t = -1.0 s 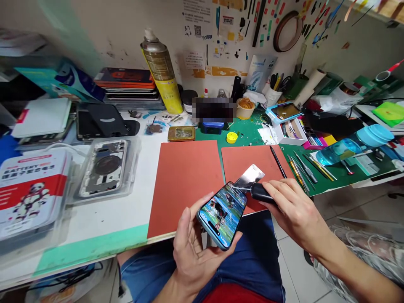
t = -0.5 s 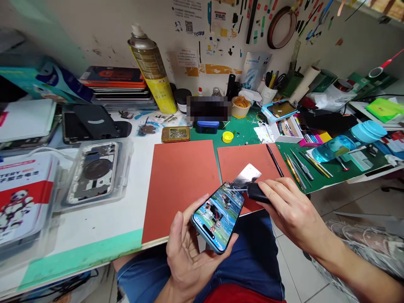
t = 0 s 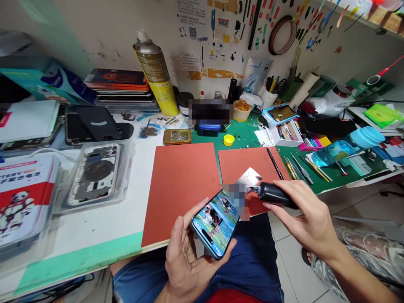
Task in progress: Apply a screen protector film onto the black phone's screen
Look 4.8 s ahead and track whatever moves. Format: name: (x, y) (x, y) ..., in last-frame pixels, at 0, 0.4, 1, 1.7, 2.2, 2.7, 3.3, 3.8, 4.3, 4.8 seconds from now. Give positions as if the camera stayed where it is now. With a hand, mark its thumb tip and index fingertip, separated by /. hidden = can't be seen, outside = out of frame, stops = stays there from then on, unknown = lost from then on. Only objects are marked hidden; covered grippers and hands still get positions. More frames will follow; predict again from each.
black-screen smartphone: (216, 223) (203, 222) (200, 216) (214, 208) (214, 206) (214, 206) (213, 207) (213, 206) stops
thin metal pry card: (248, 181) (247, 185) (245, 188) (242, 189) (245, 187) (249, 192) (249, 197) (248, 194) (248, 194) (246, 187)
small black dropper bottle: (274, 194) (263, 128) (245, 123) stops
left hand: (221, 236)/(183, 213) (205, 235)/(177, 202) (197, 229)/(194, 198) (214, 220)/(215, 193) (217, 218)/(213, 192) (218, 217)/(213, 189) (218, 217)/(213, 189) (217, 215)/(213, 187) (216, 215)/(217, 186) (215, 216)/(218, 187)
right hand: (271, 203)/(271, 185) (257, 132)/(263, 124) (258, 176)/(254, 163) (240, 194)/(237, 196) (236, 189)/(234, 188) (239, 193)/(239, 199) (239, 201)/(242, 205) (253, 211)/(251, 210) (243, 199)/(239, 201) (239, 192)/(237, 194)

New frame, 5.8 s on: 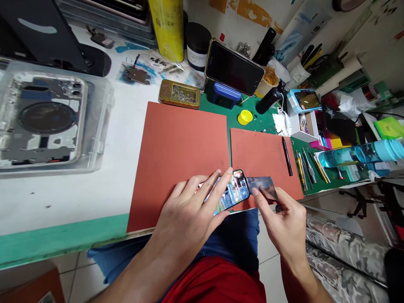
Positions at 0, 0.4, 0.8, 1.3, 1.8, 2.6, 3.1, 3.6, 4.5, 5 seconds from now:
black-screen smartphone: (224, 193) (224, 193) (224, 193) (225, 194) (224, 194) (224, 193) (226, 190) (235, 181) (233, 188) (226, 189)
thin metal pry card: (261, 188) (260, 184) (259, 178) (258, 176) (262, 185) (281, 201) (302, 208) (306, 208) (273, 154) (268, 159)
left hand: (222, 208)/(230, 172) (220, 207)/(232, 176) (219, 207)/(232, 175) (221, 204)/(228, 173) (222, 204)/(229, 173) (222, 204)/(231, 171) (213, 198)/(241, 166) (238, 194)/(242, 211) (226, 209)/(219, 186) (213, 207)/(211, 182)
right hand: (255, 192)/(255, 197) (255, 191)/(249, 191) (253, 186)/(248, 184) (252, 180)/(248, 179) (256, 188)/(250, 191) (268, 198)/(266, 194) (293, 204)/(286, 201) (300, 205)/(291, 203) (266, 159)/(263, 159) (260, 165)/(258, 170)

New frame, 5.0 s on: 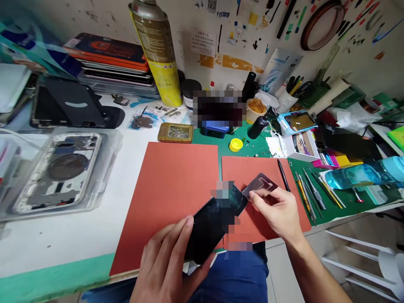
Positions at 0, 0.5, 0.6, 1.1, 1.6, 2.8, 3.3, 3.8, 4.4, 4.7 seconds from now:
thin metal pry card: (260, 187) (259, 189) (258, 189) (253, 186) (251, 187) (251, 187) (252, 187) (250, 187) (246, 186) (247, 185)
right hand: (252, 194)/(251, 199) (250, 194)/(248, 200) (251, 194)/(249, 202) (248, 192)/(245, 197) (248, 191)/(241, 193) (246, 192)/(242, 193) (246, 191)/(242, 192) (247, 191)/(243, 195) (245, 189)/(243, 197) (245, 190)/(240, 194)

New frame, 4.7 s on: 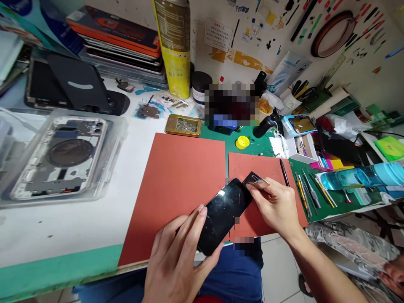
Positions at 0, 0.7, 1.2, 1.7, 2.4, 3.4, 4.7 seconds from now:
black-screen smartphone: (222, 216) (221, 216) (222, 217) (222, 218) (217, 226) (224, 221) (217, 226)
small black dropper bottle: (263, 127) (263, 127) (263, 127) (263, 127) (267, 127) (274, 194) (272, 133)
left hand: (210, 231)/(205, 209) (210, 232)/(206, 208) (212, 232)/(203, 207) (210, 234)/(204, 210) (212, 236)/(200, 212) (231, 241)/(174, 221) (214, 240)/(186, 215)
right hand: (252, 186)/(247, 190) (251, 184)/(244, 186) (250, 185)/(246, 184) (252, 187)/(248, 190) (257, 133)/(276, 117) (283, 201)/(273, 185) (266, 135)/(274, 127)

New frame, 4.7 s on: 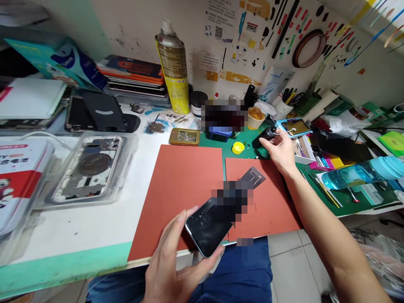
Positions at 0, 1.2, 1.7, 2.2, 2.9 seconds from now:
black-screen smartphone: (213, 223) hidden hidden (209, 219) (204, 215)
thin metal pry card: (251, 180) hidden hidden (248, 193) (250, 193)
right hand: (260, 139)/(267, 131) (307, 190)/(304, 195) (310, 190)/(307, 193) (314, 183)/(311, 182) (252, 182)/(247, 185)

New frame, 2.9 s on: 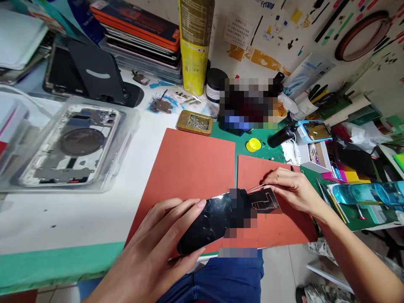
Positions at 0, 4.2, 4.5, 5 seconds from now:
left hand: (191, 238)/(203, 205) outside (205, 240)/(200, 206) (205, 240)/(206, 209)
right hand: (267, 187)/(260, 189) (259, 215)/(258, 211) (261, 210)/(258, 213) (259, 210)/(255, 209)

